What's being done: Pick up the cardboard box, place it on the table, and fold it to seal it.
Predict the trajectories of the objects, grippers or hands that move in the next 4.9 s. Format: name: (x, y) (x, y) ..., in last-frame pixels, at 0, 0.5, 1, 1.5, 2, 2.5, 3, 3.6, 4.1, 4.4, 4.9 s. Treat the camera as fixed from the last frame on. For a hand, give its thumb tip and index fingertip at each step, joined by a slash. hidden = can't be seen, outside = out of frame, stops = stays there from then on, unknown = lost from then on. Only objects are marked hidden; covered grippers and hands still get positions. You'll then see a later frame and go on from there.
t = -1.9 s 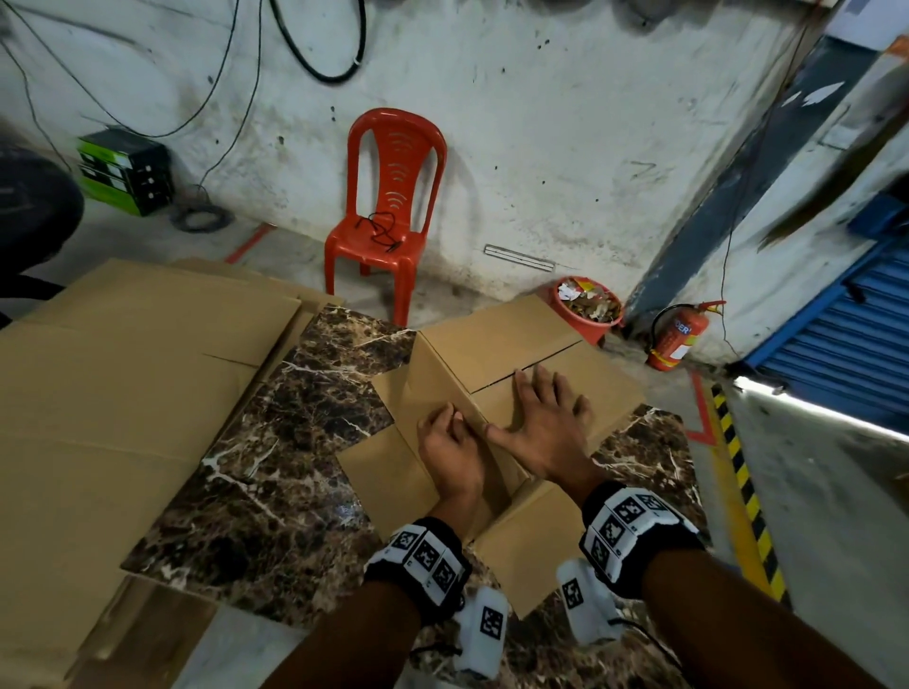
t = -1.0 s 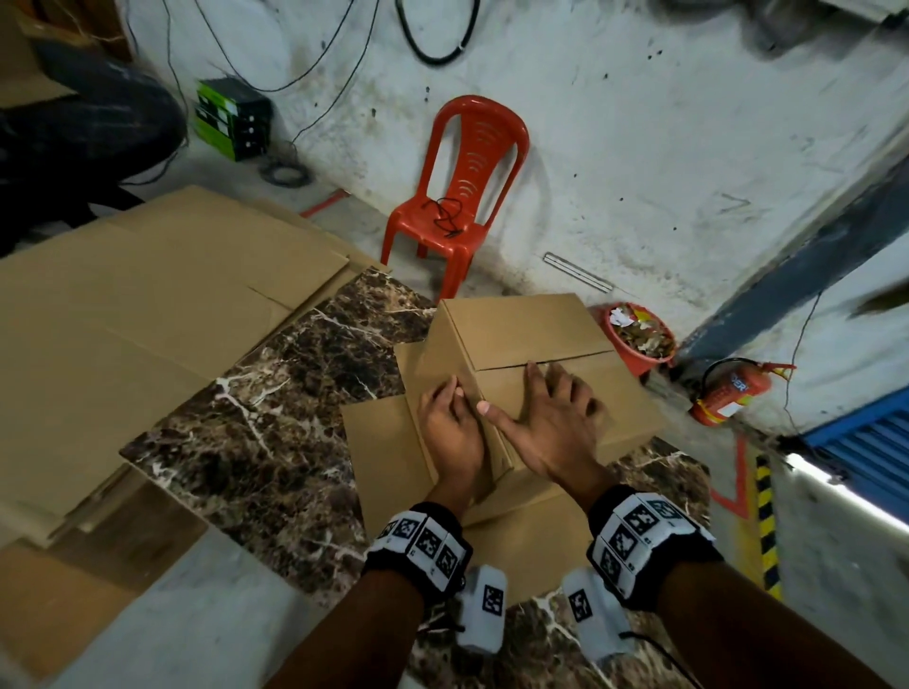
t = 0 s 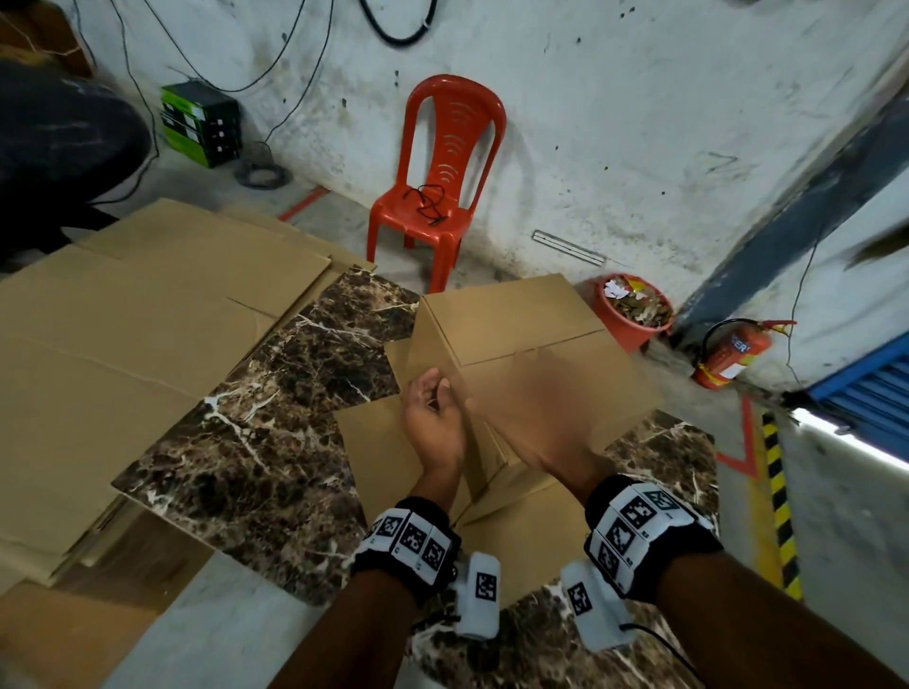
strip of clear tape: hidden hidden hidden hidden hidden (442, 384) (443, 376) (522, 334) (561, 329) (600, 330) (602, 324)
left hand: (441, 385)/(441, 372) (438, 378)/(442, 377) (440, 387)/(439, 372) (440, 385)/(445, 377) (442, 387)/(443, 379) (435, 379)/(443, 375) (428, 369)/(435, 376) (513, 309)/(524, 310) (501, 276)/(498, 271) (527, 326)/(528, 323) (534, 337)/(534, 331)
right hand: (474, 398)/(522, 351) (473, 399)/(523, 352) (473, 397)/(523, 351) (474, 398)/(524, 350) (477, 394)/(522, 351) (511, 383)/(524, 355) (509, 382)/(523, 353) (528, 348)/(517, 350) (561, 330)/(550, 338) (621, 339)/(625, 328) (616, 327)/(622, 313)

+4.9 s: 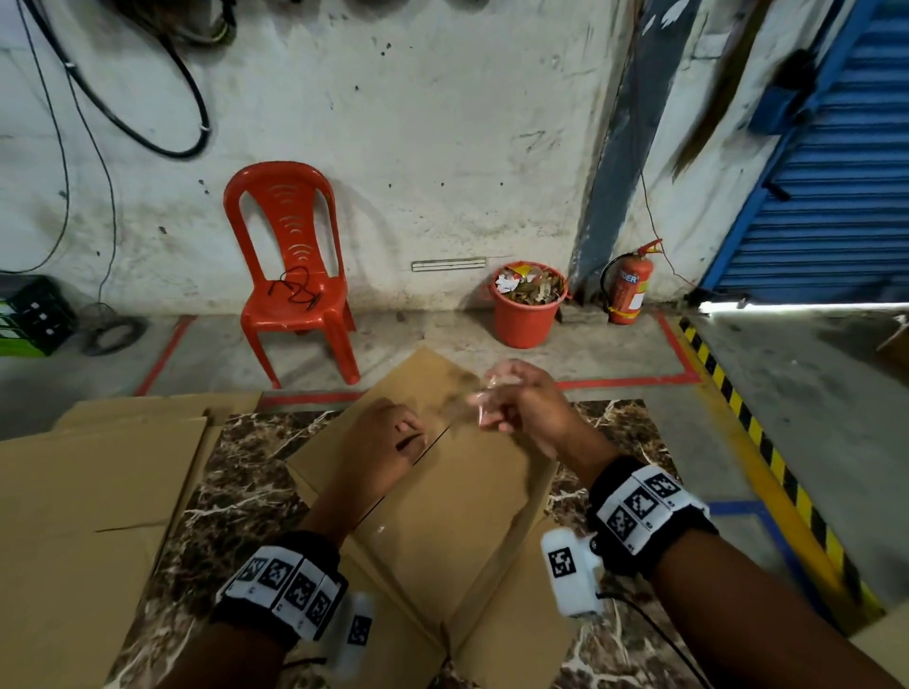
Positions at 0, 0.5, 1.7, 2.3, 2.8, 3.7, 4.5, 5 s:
brown cardboard box: (433, 497) (433, 496) (427, 496) (427, 496) (427, 496) (422, 487) (523, 589) (523, 589)
strip of clear tape: (476, 402) (473, 412) (478, 420) (411, 493) (498, 552) (562, 586) hidden hidden
left hand: (423, 439)/(419, 434) (423, 434)/(418, 432) (459, 426)/(464, 410) (404, 481)/(404, 470) (487, 557)/(475, 551) (477, 584)/(475, 542) outside outside
right hand: (490, 398)/(488, 382) (472, 409)/(470, 390) (480, 419)/(485, 418) (401, 551)/(453, 458) (501, 548)/(505, 526) (581, 597)/(579, 592) unknown

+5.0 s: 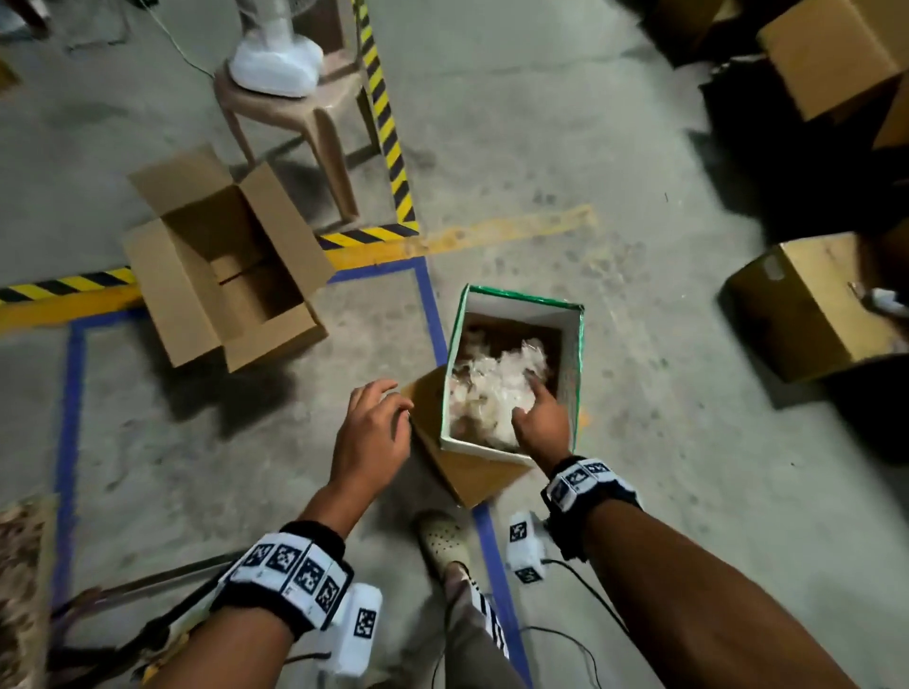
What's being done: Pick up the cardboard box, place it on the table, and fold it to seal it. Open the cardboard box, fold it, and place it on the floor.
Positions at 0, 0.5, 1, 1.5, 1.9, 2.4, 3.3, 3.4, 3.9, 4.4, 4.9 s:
left hand: (400, 421)/(409, 412) (217, 474)/(228, 464) unknown
right hand: (516, 410)/(527, 381) (333, 457)/(330, 417) outside unknown

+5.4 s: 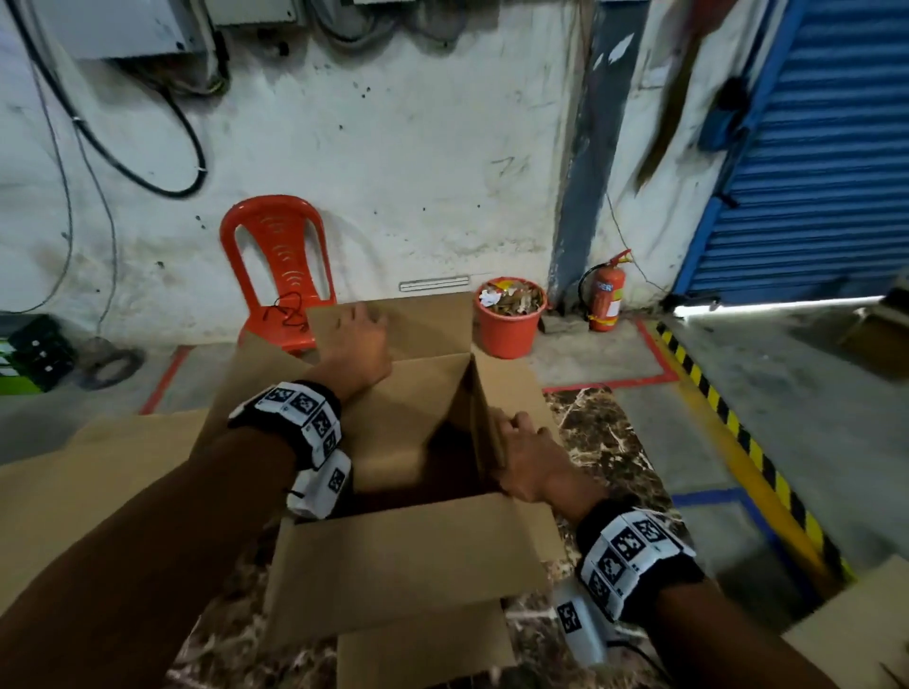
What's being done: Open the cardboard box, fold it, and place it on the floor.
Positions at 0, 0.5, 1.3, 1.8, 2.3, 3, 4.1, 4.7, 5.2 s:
brown cardboard box: (398, 462) (383, 439) (380, 408) (362, 400) (132, 428) outside outside stops
left hand: (386, 352)/(380, 323) (383, 365)/(370, 362) (428, 421)/(421, 433) (252, 303)/(267, 318) (10, 420)/outside outside outside (678, 648)/(666, 573) outside
right hand: (488, 474)/(496, 409) (475, 477)/(491, 418) (485, 319)/(475, 327) (411, 406)/(401, 302) (297, 364)/(283, 349) outside (31, 630)/(71, 538) outside outside

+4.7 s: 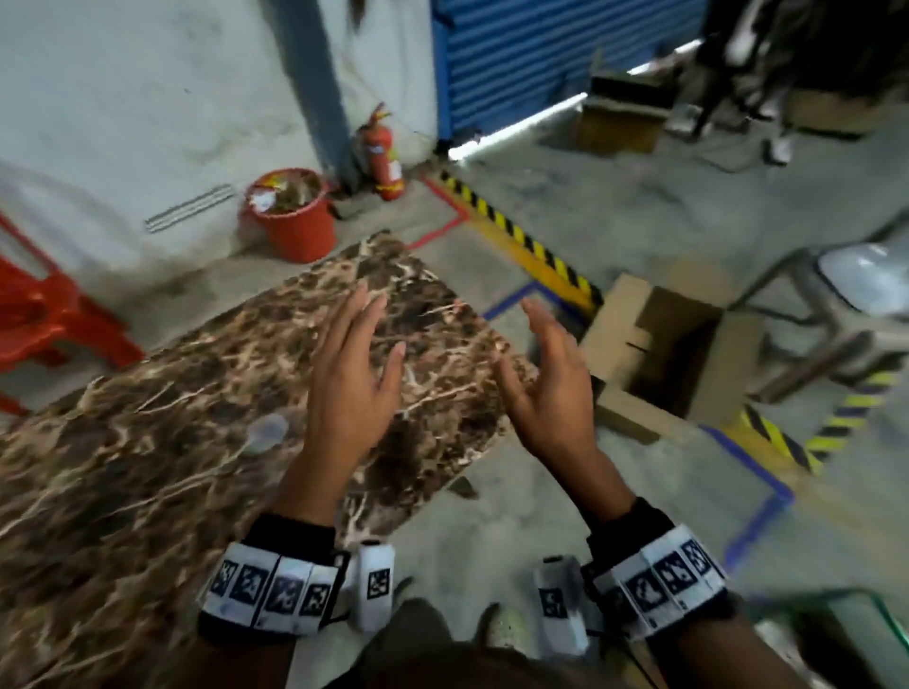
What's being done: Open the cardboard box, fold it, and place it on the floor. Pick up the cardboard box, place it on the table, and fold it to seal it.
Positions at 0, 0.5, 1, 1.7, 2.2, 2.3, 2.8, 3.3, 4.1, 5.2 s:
brown cardboard box: (670, 355) (670, 355) (670, 355) (674, 352) (674, 350) (677, 344) (672, 254) (475, 154) (269, 321) (175, 333)
left hand: (396, 342)/(381, 302) (584, 284)/(581, 264) (638, 282)/(637, 275) (614, 379)/(610, 384) (627, 370)/(626, 375) (629, 355)/(630, 361) (609, 278)/(608, 288) (411, 259)/(422, 278) (191, 442)/(211, 457) (191, 404)/(191, 393)
right hand: (499, 353)/(526, 306) (680, 315)/(710, 292) (745, 339)/(766, 334) (688, 420)/(689, 429) (701, 404)/(696, 413) (711, 393)/(707, 403) (733, 308)/(724, 325) (590, 233)/(595, 252) (379, 326)/(393, 339) (266, 361)/(277, 380)

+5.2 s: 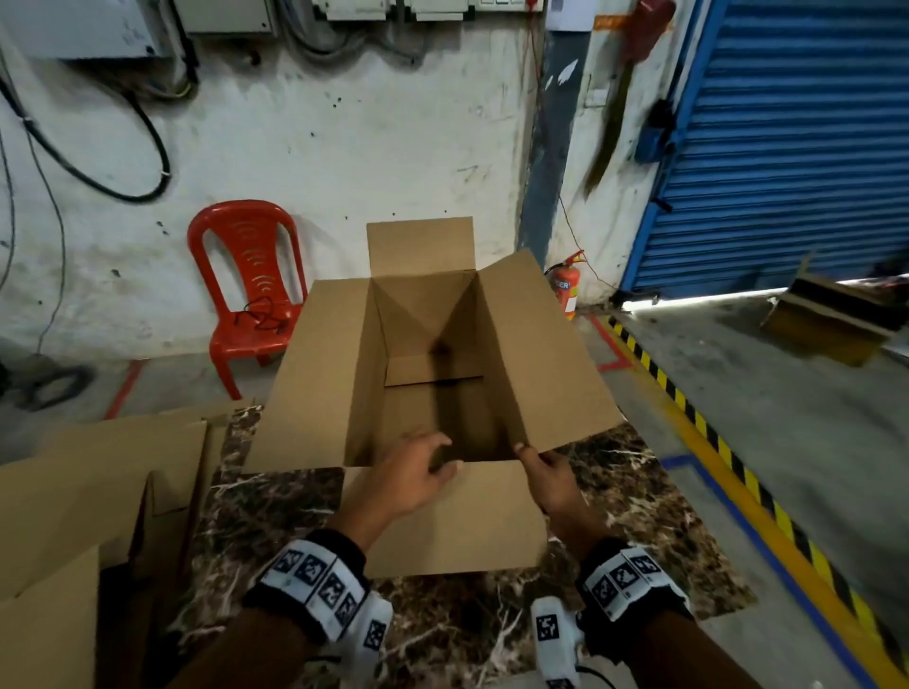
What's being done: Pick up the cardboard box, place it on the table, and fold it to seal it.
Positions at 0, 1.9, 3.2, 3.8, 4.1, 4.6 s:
brown cardboard box: (433, 391) (394, 444) (350, 466) (359, 458) stops
strip of clear tape: hidden (371, 467) (268, 532) (333, 462) (355, 458) (385, 438)
left hand: (461, 458)/(454, 447) (286, 579)/(306, 583) (243, 543)/(244, 531) (328, 460)/(330, 454) (294, 457)/(303, 439) (321, 490)/(335, 470)
right hand: (513, 445)/(510, 464) (385, 450)/(375, 400) (339, 475)/(345, 456) (332, 492)/(337, 479) (350, 464)/(345, 471) (401, 439)/(395, 429)

